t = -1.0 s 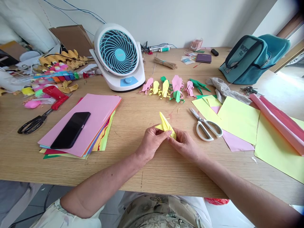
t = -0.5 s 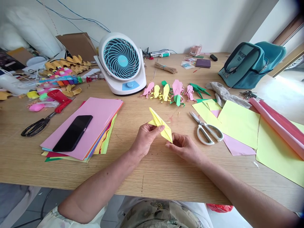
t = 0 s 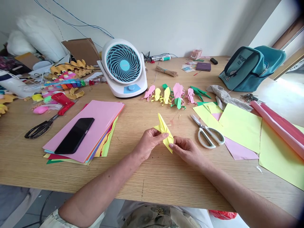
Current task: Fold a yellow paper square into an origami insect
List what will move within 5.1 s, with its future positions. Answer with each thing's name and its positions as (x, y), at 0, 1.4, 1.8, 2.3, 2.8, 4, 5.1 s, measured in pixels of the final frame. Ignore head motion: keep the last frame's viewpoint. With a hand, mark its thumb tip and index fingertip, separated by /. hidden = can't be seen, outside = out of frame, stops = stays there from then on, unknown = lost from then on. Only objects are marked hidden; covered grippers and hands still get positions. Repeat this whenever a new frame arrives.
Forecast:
yellow folded origami paper: (166, 133) (172, 132) (172, 133) (171, 135) (168, 134) (172, 137) (174, 136)
left hand: (171, 134)/(166, 137) (173, 137)/(169, 137) (174, 138)/(170, 138) (174, 140)/(169, 141) (170, 134)/(164, 138) (172, 141)/(167, 143) (175, 143)/(173, 139)
right hand: (167, 145)/(173, 151) (171, 140)/(174, 144) (173, 139)/(175, 142) (171, 140)/(176, 144) (174, 138)/(175, 144) (178, 137)/(177, 135) (178, 140)/(181, 139)

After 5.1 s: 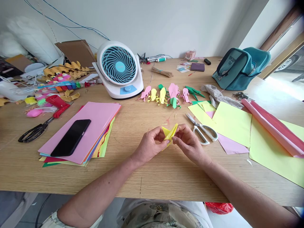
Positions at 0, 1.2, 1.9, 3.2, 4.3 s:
left hand: (171, 141)/(169, 137) (173, 139)/(169, 141) (173, 138)/(171, 136) (172, 138)/(170, 138) (169, 134)/(166, 135)

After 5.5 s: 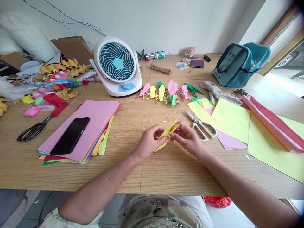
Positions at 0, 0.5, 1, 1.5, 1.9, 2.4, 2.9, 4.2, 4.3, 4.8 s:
right hand: (170, 134)/(173, 134) (173, 134)/(173, 134) (172, 132)/(174, 132) (174, 130)/(177, 132) (172, 133)/(174, 133) (178, 128)/(180, 133) (173, 131)/(177, 131) (177, 135)/(174, 136) stops

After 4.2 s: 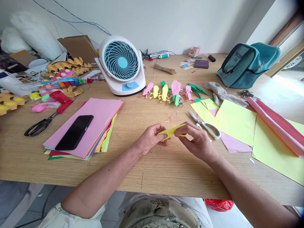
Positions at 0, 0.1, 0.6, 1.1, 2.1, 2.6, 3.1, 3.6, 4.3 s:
right hand: (179, 135)/(176, 136) (179, 136)/(176, 137) (180, 137)/(177, 138) (181, 140)/(175, 143) (173, 134)/(173, 136) (173, 134)/(175, 139) (175, 133)/(175, 136) (177, 129)/(180, 135) (173, 133)/(174, 136)

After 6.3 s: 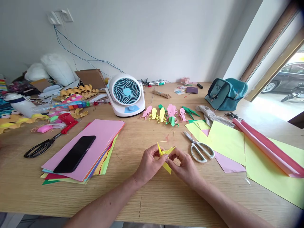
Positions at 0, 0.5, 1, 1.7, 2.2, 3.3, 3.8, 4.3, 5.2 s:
yellow folded origami paper: (165, 156) (165, 156) (167, 157) (171, 154) (172, 153) (170, 154) (171, 154) (172, 150) (170, 154)
right hand: (166, 159)/(170, 163) (166, 159)/(170, 164) (165, 158)/(168, 158) (170, 156)/(173, 158) (169, 160)/(172, 157) (171, 157)/(173, 160) (169, 157)/(171, 158) (170, 155)/(172, 156) (165, 157)/(168, 157)

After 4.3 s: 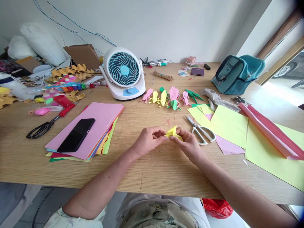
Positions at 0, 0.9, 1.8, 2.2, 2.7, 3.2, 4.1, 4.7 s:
yellow folded origami paper: (172, 133) (171, 136) (167, 137) (167, 136) (166, 135) (164, 136) (175, 152) (174, 151)
left hand: (169, 138)/(166, 138) (166, 137)/(163, 141) (170, 136)/(166, 135) (169, 136)/(166, 136) (170, 137)/(165, 139) (171, 138)/(167, 138) (175, 153)/(174, 155) (175, 152)/(172, 153)
right hand: (170, 137)/(172, 138) (165, 139)/(168, 140) (170, 136)/(171, 137) (170, 134)/(171, 136) (174, 131)/(175, 132) (173, 132)/(174, 132) (177, 148)/(175, 151) (174, 148)/(174, 148)

